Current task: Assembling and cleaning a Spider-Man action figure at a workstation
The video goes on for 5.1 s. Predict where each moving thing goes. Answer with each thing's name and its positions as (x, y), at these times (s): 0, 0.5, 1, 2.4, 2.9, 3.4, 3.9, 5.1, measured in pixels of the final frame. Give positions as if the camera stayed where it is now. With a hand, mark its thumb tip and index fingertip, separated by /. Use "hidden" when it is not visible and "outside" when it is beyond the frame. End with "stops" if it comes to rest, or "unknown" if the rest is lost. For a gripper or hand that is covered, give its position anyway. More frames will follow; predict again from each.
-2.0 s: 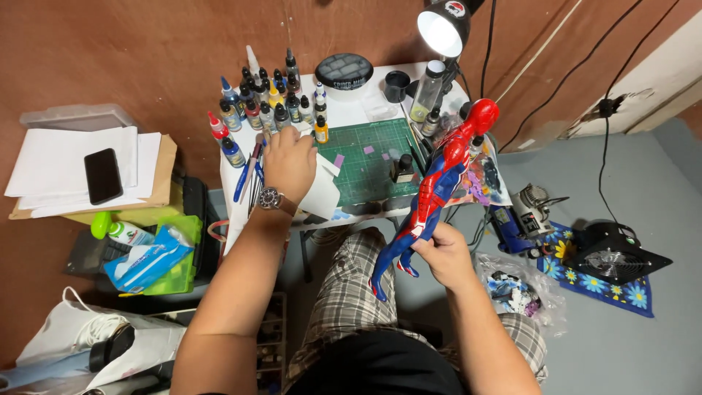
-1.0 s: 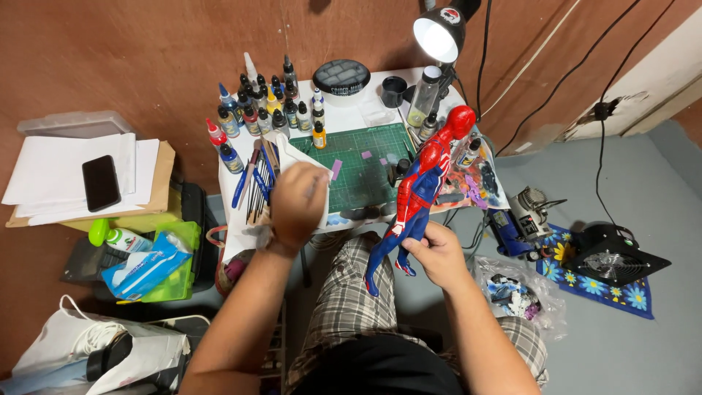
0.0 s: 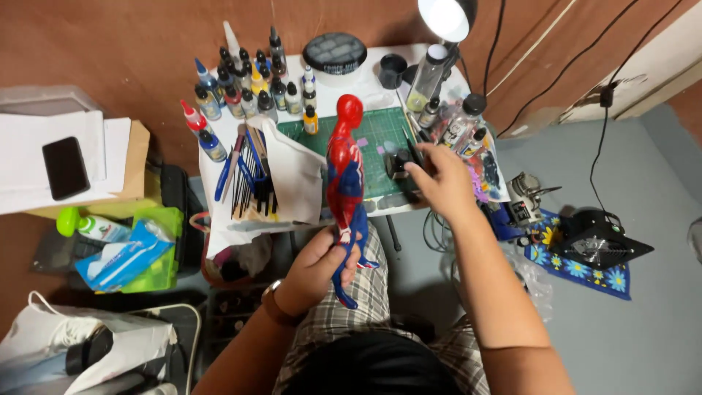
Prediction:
red and blue Spider-Man figure: (346, 187) (349, 182) (343, 180) (428, 220) (438, 225) (431, 219) stops
black bottle cap with brush applicator: (404, 157) (405, 158) (420, 149) (503, 255) (508, 272) (525, 256) (522, 248) (480, 280)
left hand: (343, 245)/(358, 238) (343, 232)/(352, 241) (341, 232)/(348, 237) (401, 281)/(409, 284) (408, 286)/(421, 284) (401, 280)/(414, 278) (403, 282)/(415, 281) (407, 282)/(413, 290)
right hand: (408, 166)/(417, 147) (402, 163)/(410, 150) (420, 151)/(422, 146) (522, 267)/(513, 238) (519, 287)/(512, 255) (548, 264)/(521, 249) (544, 253)/(516, 237) (484, 295)/(492, 269)

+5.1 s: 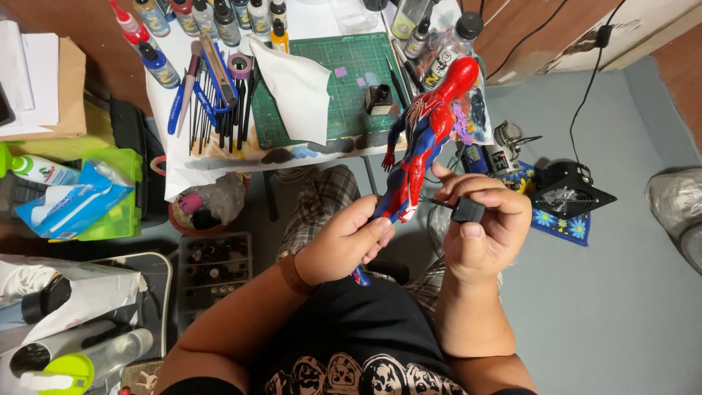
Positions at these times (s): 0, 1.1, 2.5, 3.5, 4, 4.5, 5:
black bottle cap with brush applicator: (467, 210) (462, 210) (461, 210) (463, 210) (456, 206) stops
right hand: (470, 227)/(479, 201) (460, 223)/(475, 201) (461, 222)/(474, 202) (465, 224)/(474, 200) (455, 217)/(468, 197) stops

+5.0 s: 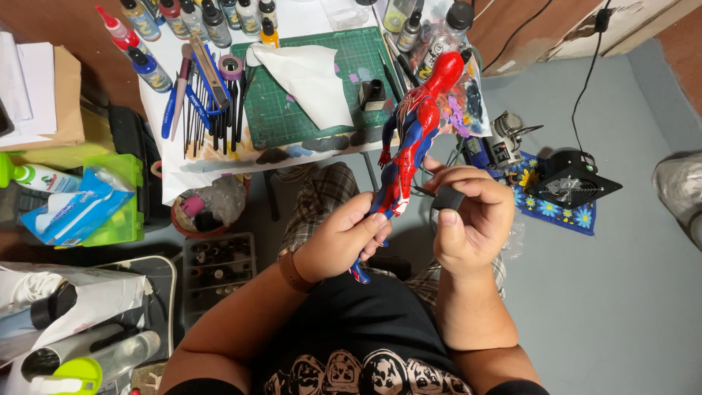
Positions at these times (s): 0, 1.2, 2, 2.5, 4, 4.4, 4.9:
red and blue Spider-Man figure: (408, 150) (398, 141) (397, 140) (391, 135) (385, 129) stops
black bottle cap with brush applicator: (446, 199) (473, 198) (463, 204) (443, 214) (427, 212) stops
left hand: (382, 214)/(392, 218) (377, 209)/(384, 216) (376, 209)/(387, 210) (374, 205)/(384, 206) (369, 202)/(374, 192) stops
right hand: (445, 210)/(459, 190) (479, 214)/(490, 189) (449, 215)/(472, 192) (426, 222)/(453, 203) (411, 216)/(439, 199) stops

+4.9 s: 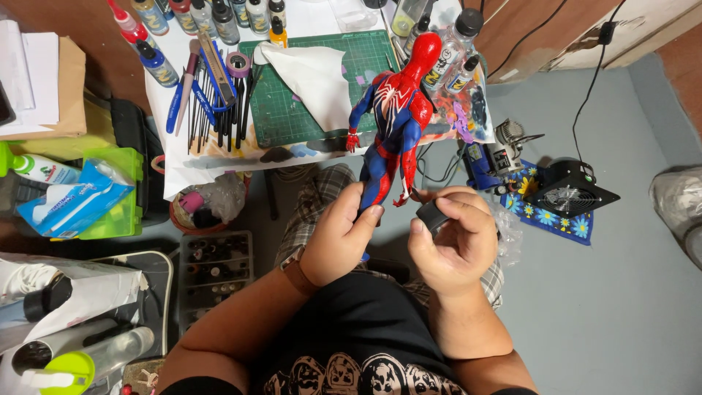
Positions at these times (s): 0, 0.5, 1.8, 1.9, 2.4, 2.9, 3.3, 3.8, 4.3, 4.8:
red and blue Spider-Man figure: (393, 134) (380, 133) (308, 117) (310, 117) (310, 118) (335, 124) (365, 136) (391, 151) (397, 166) (405, 161)
black bottle cap with brush applicator: (432, 215) (469, 201) (397, 79) (391, 84) (401, 80) (443, 112) (455, 174) (470, 194) (447, 213) (443, 208)
left hand: (374, 204)/(379, 195) (370, 200)/(378, 203) (314, 181)/(323, 178) (315, 180)/(324, 178) (307, 175)/(321, 179) (328, 185)/(342, 186) (348, 202)/(364, 196) (358, 219)/(378, 209) (362, 225)/(384, 217) (366, 224)/(388, 216)
right hand: (414, 217)/(441, 202) (458, 209)/(482, 190) (387, 89)/(387, 70) (382, 94)/(382, 76) (393, 91)/(393, 71) (444, 121)/(449, 91) (459, 195)/(466, 163) (466, 210)/(483, 179) (436, 227)/(450, 200) (437, 223)/(448, 194)

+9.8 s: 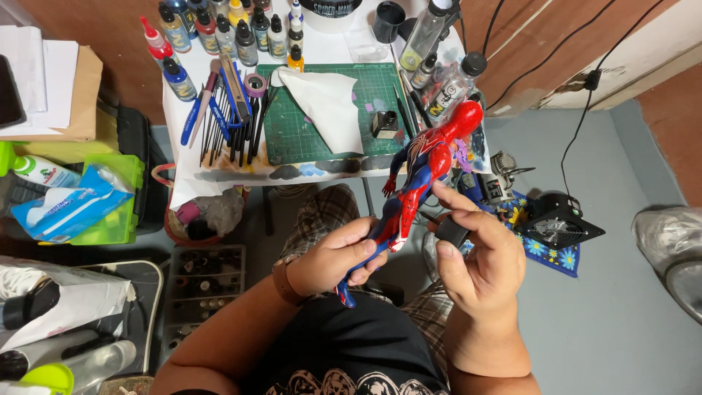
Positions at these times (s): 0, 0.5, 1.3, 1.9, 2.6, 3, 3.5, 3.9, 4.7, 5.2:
black bottle cap with brush applicator: (451, 230) (451, 230) (452, 229) (453, 239) (444, 244) (444, 240) stops
right hand: (444, 243)/(457, 221) (442, 241)/(456, 218) (443, 240)/(456, 218) (445, 253)/(457, 228) (433, 258)/(447, 234) (435, 253)/(449, 230) stops

